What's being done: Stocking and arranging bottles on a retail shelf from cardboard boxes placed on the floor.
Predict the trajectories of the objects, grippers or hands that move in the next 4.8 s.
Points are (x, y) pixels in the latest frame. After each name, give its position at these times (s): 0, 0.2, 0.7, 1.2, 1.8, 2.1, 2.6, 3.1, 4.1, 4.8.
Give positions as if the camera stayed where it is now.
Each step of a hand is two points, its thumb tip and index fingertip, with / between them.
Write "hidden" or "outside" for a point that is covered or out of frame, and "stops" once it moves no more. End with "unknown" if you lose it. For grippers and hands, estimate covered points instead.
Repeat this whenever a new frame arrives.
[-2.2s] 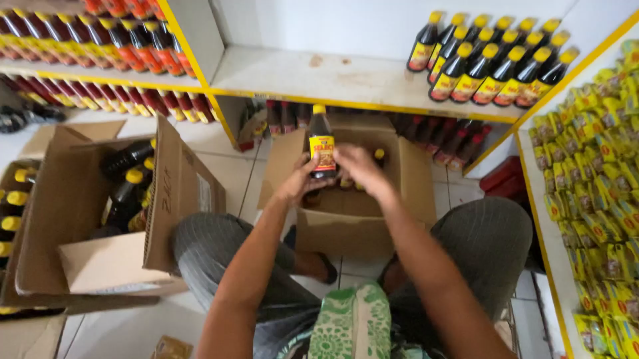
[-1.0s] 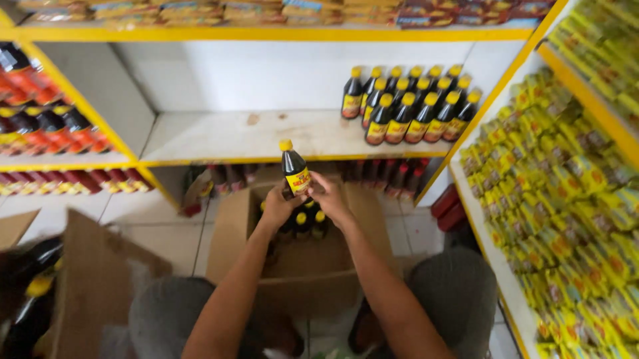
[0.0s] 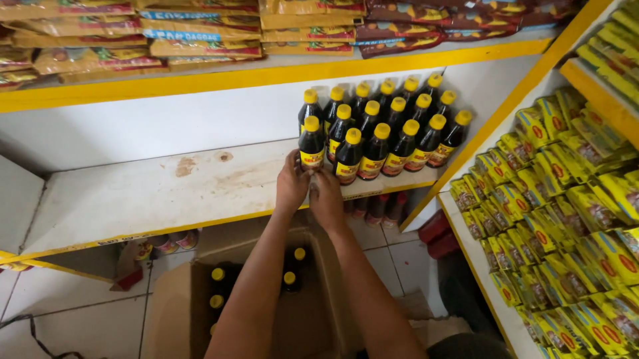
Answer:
dark sauce bottle with yellow cap: hidden hidden hidden hidden hidden (237, 332) outside (174, 324) (168, 309) (220, 236)
left hand: (312, 170)/(299, 149) (316, 169)/(303, 149) (312, 167)/(309, 163) (292, 200)/(294, 196) (232, 318)/(229, 311) (216, 324)/(218, 315) outside/(231, 332) (168, 335)/(192, 309) (157, 314)/(180, 295) (237, 262)/(220, 230)
right hand: (313, 188)/(314, 169) (314, 188)/(317, 167) (312, 184)/(314, 165) (312, 213)/(313, 207) (245, 316)/(239, 312) (239, 328)/(230, 313) (216, 353)/(206, 346) (203, 323)/(197, 298) (193, 331)/(191, 300) (241, 256)/(238, 230)

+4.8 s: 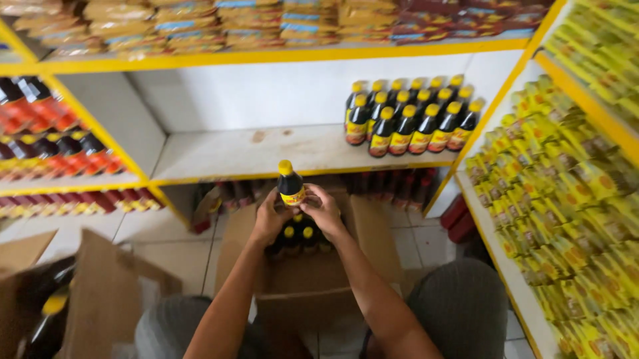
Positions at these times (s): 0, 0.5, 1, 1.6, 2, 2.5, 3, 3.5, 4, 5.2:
dark sauce bottle with yellow cap: (291, 185) (339, 151) (355, 138) stops
dark sauce bottle with yellow cap: (308, 239) (308, 239) (308, 239) (308, 239) (308, 239) (318, 246) (327, 252) (283, 228) (262, 222) (314, 136)
left hand: (298, 209)/(287, 186) (339, 172)/(331, 149) (351, 165)/(342, 146) (353, 162)/(344, 145) (324, 184)/(326, 197) (280, 250)/(277, 253) (286, 255)/(286, 251) (296, 251)/(296, 233) (260, 233)/(268, 224) (316, 162)/(308, 142)
right hand: (301, 206)/(301, 187) (345, 171)/(350, 155) (352, 177)/(358, 160) (354, 179)/(358, 164) (335, 193)/(332, 199) (310, 237)/(311, 230) (330, 243)/(325, 243) (304, 201)/(303, 193) (283, 224)/(278, 217) (316, 174)/(316, 164)

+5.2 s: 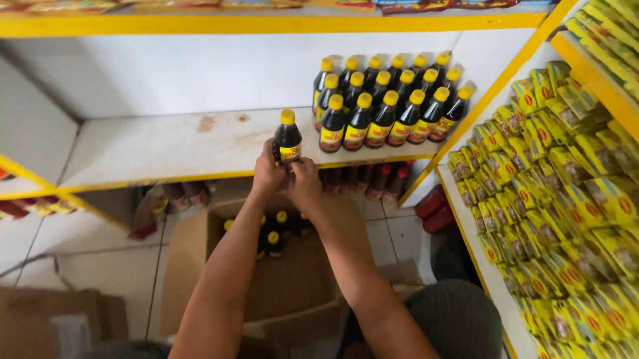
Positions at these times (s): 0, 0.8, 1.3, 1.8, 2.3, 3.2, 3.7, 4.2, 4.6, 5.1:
dark sauce bottle with yellow cap: (289, 138) (308, 95) (308, 95) (298, 86) stops
dark sauce bottle with yellow cap: (274, 244) (274, 244) (274, 244) (274, 244) (295, 244) (227, 237) (223, 227) (253, 208) (279, 133) (291, 117)
left hand: (290, 160)/(279, 136) (305, 125)/(293, 105) (301, 127)/(293, 106) (271, 185)/(276, 177) (280, 253)/(276, 248) (210, 235)/(245, 233) (209, 230)/(245, 228) (268, 227)/(251, 204) (285, 156)/(274, 137) (293, 144)/(281, 119)
right hand: (290, 176)/(290, 164) (292, 146)/(308, 120) (288, 146)/(309, 122) (287, 193)/(282, 188) (293, 242)/(290, 237) (255, 241)/(251, 237) (250, 239)/(240, 232) (276, 211)/(273, 202) (288, 158)/(293, 146) (293, 155)/(294, 141)

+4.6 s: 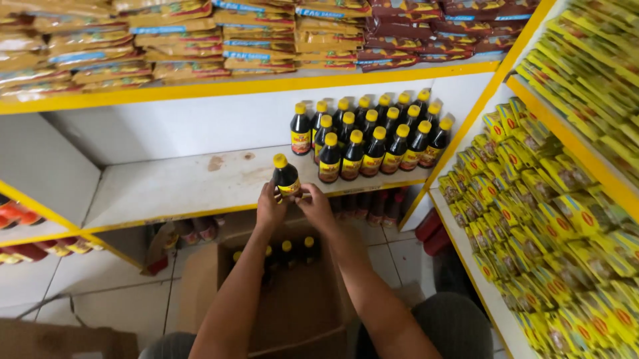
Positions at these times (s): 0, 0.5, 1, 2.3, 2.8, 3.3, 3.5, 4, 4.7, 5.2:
dark sauce bottle with yellow cap: (287, 177) (298, 162) (304, 154) (300, 150) stops
dark sauce bottle with yellow cap: (310, 249) (310, 249) (310, 249) (318, 254) (316, 287) (298, 303) (301, 302) (283, 279) (284, 280) (289, 186)
left hand: (293, 198)/(282, 180) (300, 185)/(288, 163) (304, 177)/(290, 171) (286, 253)/(283, 251) (282, 304)/(280, 302) (292, 302)/(284, 275) (302, 306)/(295, 280) (277, 284)/(280, 269) (294, 293)/(279, 264) (294, 205)/(280, 177)
right hand: (295, 199)/(300, 188) (300, 197)/(300, 183) (303, 195)/(307, 176) (315, 252)/(311, 244) (313, 273)/(311, 270) (297, 288)/(298, 271) (298, 274)/(302, 254) (300, 286)/(297, 275) (303, 283)/(297, 268) (299, 208)/(304, 193)

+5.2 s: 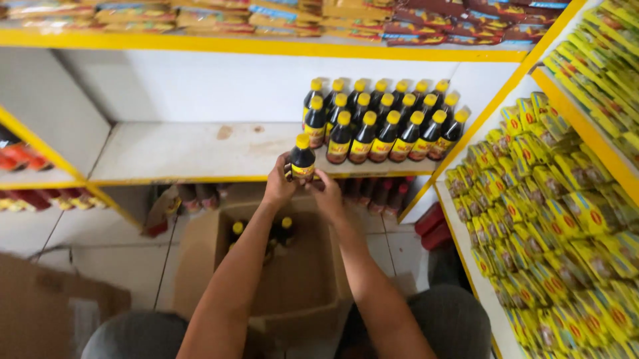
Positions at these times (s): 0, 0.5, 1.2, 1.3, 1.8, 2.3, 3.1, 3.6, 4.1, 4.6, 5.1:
dark sauce bottle with yellow cap: (303, 161) (312, 149) (317, 149) (311, 142) stops
dark sauce bottle with yellow cap: (287, 230) (287, 230) (287, 230) (287, 230) (291, 248) (275, 278) (256, 263) (263, 261) (265, 179) (271, 120) (284, 104)
left hand: (304, 181)/(293, 153) (309, 175)/(299, 149) (308, 177)/(303, 164) (314, 178)/(303, 164) (281, 280)/(284, 275) (281, 284)/(265, 255) (245, 246)/(270, 248) (266, 257)/(265, 240) (280, 201)/(261, 169) (276, 152)/(265, 128) (279, 139)/(274, 117)
right hand: (308, 184)/(314, 171) (304, 195)/(315, 172) (316, 210)/(316, 193) (308, 221)/(307, 215) (289, 242)/(294, 244) (275, 262)/(281, 246) (279, 253)/(274, 254) (288, 248)/(281, 241) (282, 192)/(284, 187) (270, 160)/(278, 145) (273, 151)/(281, 132)

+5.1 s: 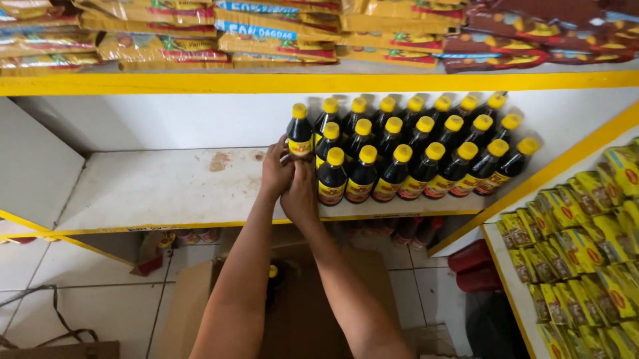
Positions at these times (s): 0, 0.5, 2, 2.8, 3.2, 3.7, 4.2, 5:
dark sauce bottle with yellow cap: hidden hidden (273, 320) (275, 296) (269, 297) (253, 257) (271, 180) (290, 145)
left hand: (294, 160)/(287, 134) (300, 160)/(291, 137) (249, 306)/(253, 299) (263, 299)/(278, 292) (271, 313)/(276, 290) (269, 282)/(259, 248) (275, 197)/(264, 168) (292, 171)/(278, 162)
right hand: (286, 178)/(296, 155) (284, 185)/(302, 156) (280, 313)/(273, 303) (286, 312)/(286, 288) (285, 311)/(282, 287) (274, 268)/(270, 240) (282, 196)/(288, 170) (288, 192)/(294, 173)

